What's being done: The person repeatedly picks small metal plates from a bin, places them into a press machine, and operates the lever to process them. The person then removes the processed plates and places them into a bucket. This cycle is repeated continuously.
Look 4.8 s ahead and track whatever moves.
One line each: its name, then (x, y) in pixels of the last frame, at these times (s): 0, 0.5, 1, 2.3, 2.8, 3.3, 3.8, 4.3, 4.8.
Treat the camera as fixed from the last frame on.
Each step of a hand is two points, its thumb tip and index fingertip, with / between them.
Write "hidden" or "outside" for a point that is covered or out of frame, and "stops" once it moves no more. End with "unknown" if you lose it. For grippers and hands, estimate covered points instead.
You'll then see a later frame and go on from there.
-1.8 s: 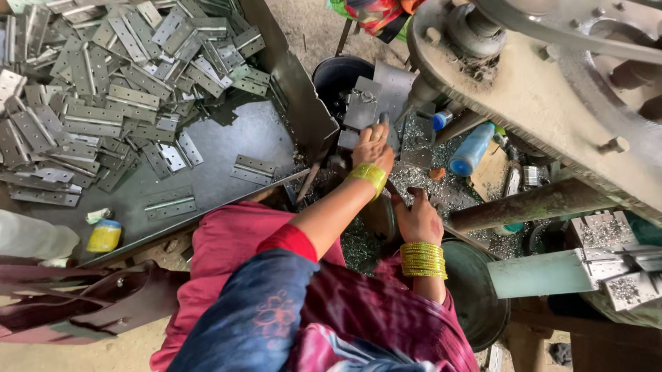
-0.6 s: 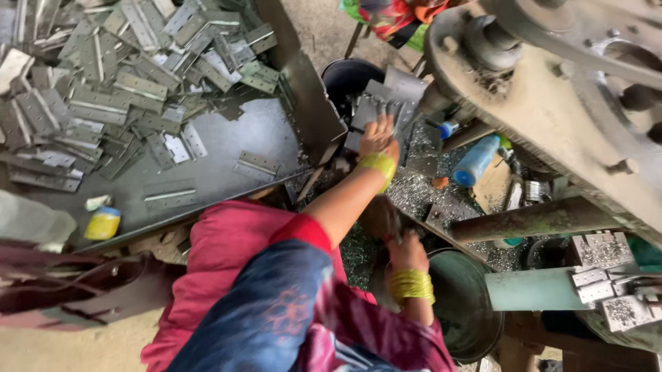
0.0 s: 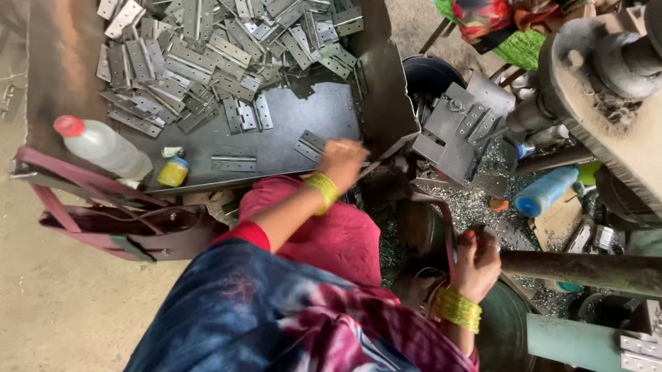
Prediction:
curved metal press lever: (446, 214) (446, 209) (453, 225) (430, 237) (432, 232) (434, 230) (438, 229) (460, 232) (452, 210)
steel hinge plate: (311, 147) (316, 153) (460, 157) (461, 150) (468, 136) (466, 124) (476, 118) hidden hidden
left hand: (358, 158)/(366, 152) (308, 148)/(310, 146) (458, 173)/(460, 170) (453, 178)/(444, 176) (462, 161)/(458, 157) (462, 150)/(463, 141) (461, 150)/(464, 138) (486, 171)/(485, 164) (453, 162)/(450, 152)
right hand: (470, 234)/(476, 232) (466, 214)/(475, 219) (464, 234)/(472, 235) (422, 251)/(431, 258) (419, 251)/(430, 256) (425, 248)/(437, 255) (429, 246)/(446, 250) (476, 225)/(491, 221) (455, 223)/(471, 221)

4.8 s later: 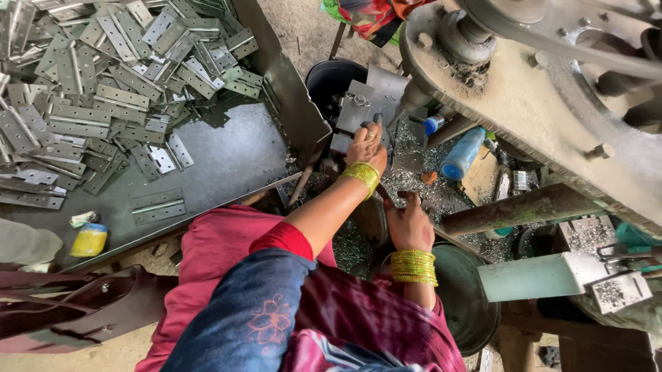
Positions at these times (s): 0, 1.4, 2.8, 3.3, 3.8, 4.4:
curved metal press lever: (384, 194) (378, 217) (379, 215) (382, 175) (373, 176) (378, 196)
steel hinge plate: (154, 160) (154, 160) (154, 160) (146, 151) (203, 163) (283, 164)
steel hinge plate: (178, 152) (178, 152) (178, 152) (178, 152) (198, 140) (205, 149)
left hand: (372, 150)/(369, 142) (378, 148)/(374, 143) (379, 129)/(379, 127) (171, 152)/(157, 141) (200, 151)/(192, 142) (282, 177)/(283, 165)
right hand: (389, 206)/(404, 200) (378, 236)/(386, 241) (370, 242)/(379, 245) (427, 184)/(431, 187) (409, 186)/(409, 187) (397, 207)/(404, 207)

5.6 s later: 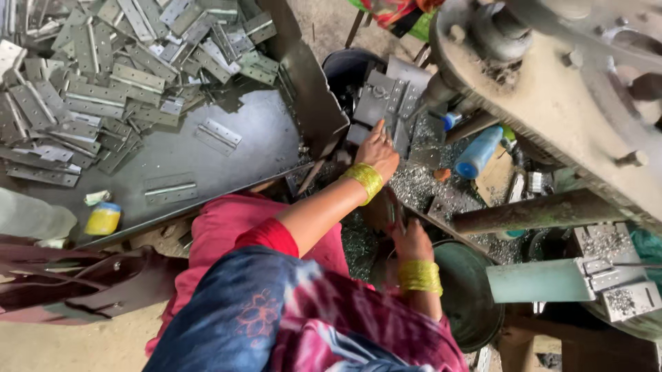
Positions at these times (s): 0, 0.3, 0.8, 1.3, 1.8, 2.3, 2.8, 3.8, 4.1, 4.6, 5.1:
curved metal press lever: (396, 205) (388, 212) (392, 212) (399, 207) (395, 197) (404, 204) (399, 186) (387, 213) (387, 213) (389, 212) (396, 177)
steel hinge plate: (393, 132) (396, 127) (401, 118) (403, 102) hidden hidden hidden hidden hidden hidden hidden
left hand: (387, 160)/(382, 152) (397, 147)/(389, 142) (400, 137)/(394, 139) (391, 128)/(393, 116) (378, 149)/(388, 134) (401, 149)/(397, 147) (391, 156)/(384, 149) (394, 134)/(393, 122) (391, 125)/(395, 110) (406, 126)/(402, 119) (228, 131)/(208, 111)
right hand: (397, 225)/(410, 225) (382, 237)/(390, 241) (382, 233)/(394, 235) (388, 230)/(401, 229) (410, 210)/(427, 203) (421, 201)/(427, 199) (405, 194)/(417, 189) (378, 233)/(389, 236) (385, 231)/(396, 230) (383, 236)/(393, 239) (444, 185)/(443, 187)

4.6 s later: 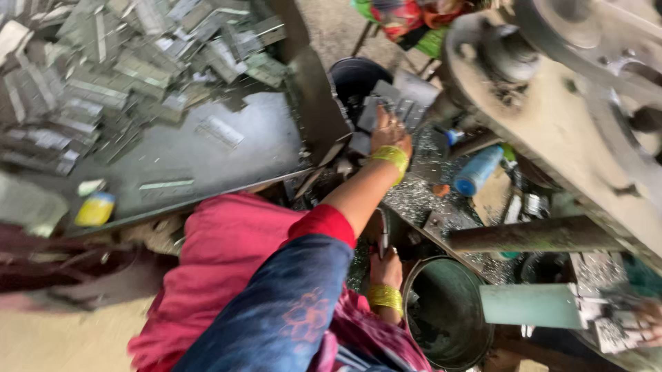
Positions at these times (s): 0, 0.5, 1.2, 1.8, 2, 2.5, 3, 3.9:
curved metal press lever: (384, 225) (393, 192) (393, 192) (393, 192) (393, 192) (391, 209) (387, 219) (388, 222)
steel hinge plate: (219, 133) (211, 131) (241, 158) (238, 154) (239, 163) (393, 158) (392, 145) (396, 135)
left hand: (406, 141)/(403, 133) (227, 132)/(208, 110) (253, 158)/(247, 144) (250, 152)/(240, 138) (242, 152)/(239, 143) (381, 162)/(390, 149) (379, 166)/(377, 163) (385, 162)/(376, 163)
right hand: (376, 249)/(386, 253) (441, 203)/(439, 205) (429, 182)/(429, 181) (418, 190)/(426, 190) (416, 195)/(423, 195) (394, 233)/(411, 226) (380, 240)/(396, 235) (380, 244)/(392, 246)

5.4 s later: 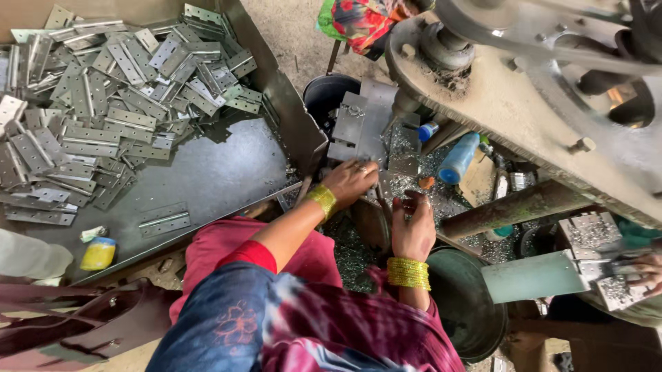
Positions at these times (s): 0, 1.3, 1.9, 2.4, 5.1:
curved metal press lever: (382, 199) (384, 212) (379, 222) (379, 226) (386, 177)
left hand: (375, 179)/(379, 174) (368, 164)/(368, 156) (371, 144)/(374, 132) (376, 142)/(377, 130) (138, 142)/(133, 135)
right hand: (398, 202)/(408, 195) (382, 238)/(394, 239) (371, 246)/(386, 249) (370, 246)/(381, 248) (416, 188)/(422, 194)

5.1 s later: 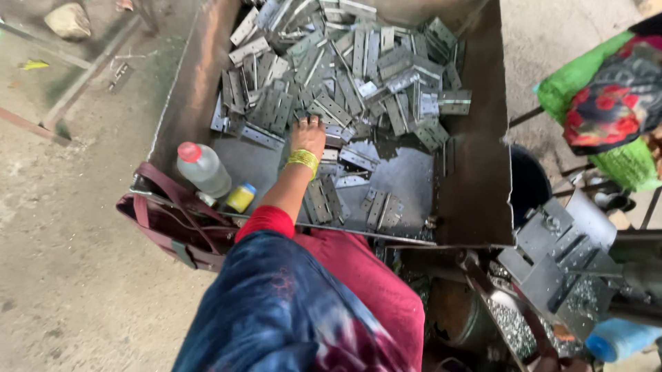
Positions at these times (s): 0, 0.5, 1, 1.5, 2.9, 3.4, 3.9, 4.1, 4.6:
curved metal press lever: (520, 308) (519, 326) (512, 345) (504, 348) (492, 351) (500, 347) (495, 345) (479, 347) outside
steel hinge plate: (313, 132) (331, 176) (511, 227) (531, 270) (547, 273) (557, 258) (574, 255) (578, 255) hidden
left hand: (322, 132)/(321, 123) (325, 179)/(326, 170) (481, 235)/(495, 226) (509, 288)/(531, 279) (528, 295)/(529, 283) (534, 281)/(536, 269) (557, 275)/(558, 259) (566, 279)/(564, 263) (549, 324)/(560, 323)
right hand: (552, 349)/(555, 360) (522, 364)/outside outside outside (477, 371)/outside (481, 371)/outside outside/(483, 371) (458, 370)/outside outside

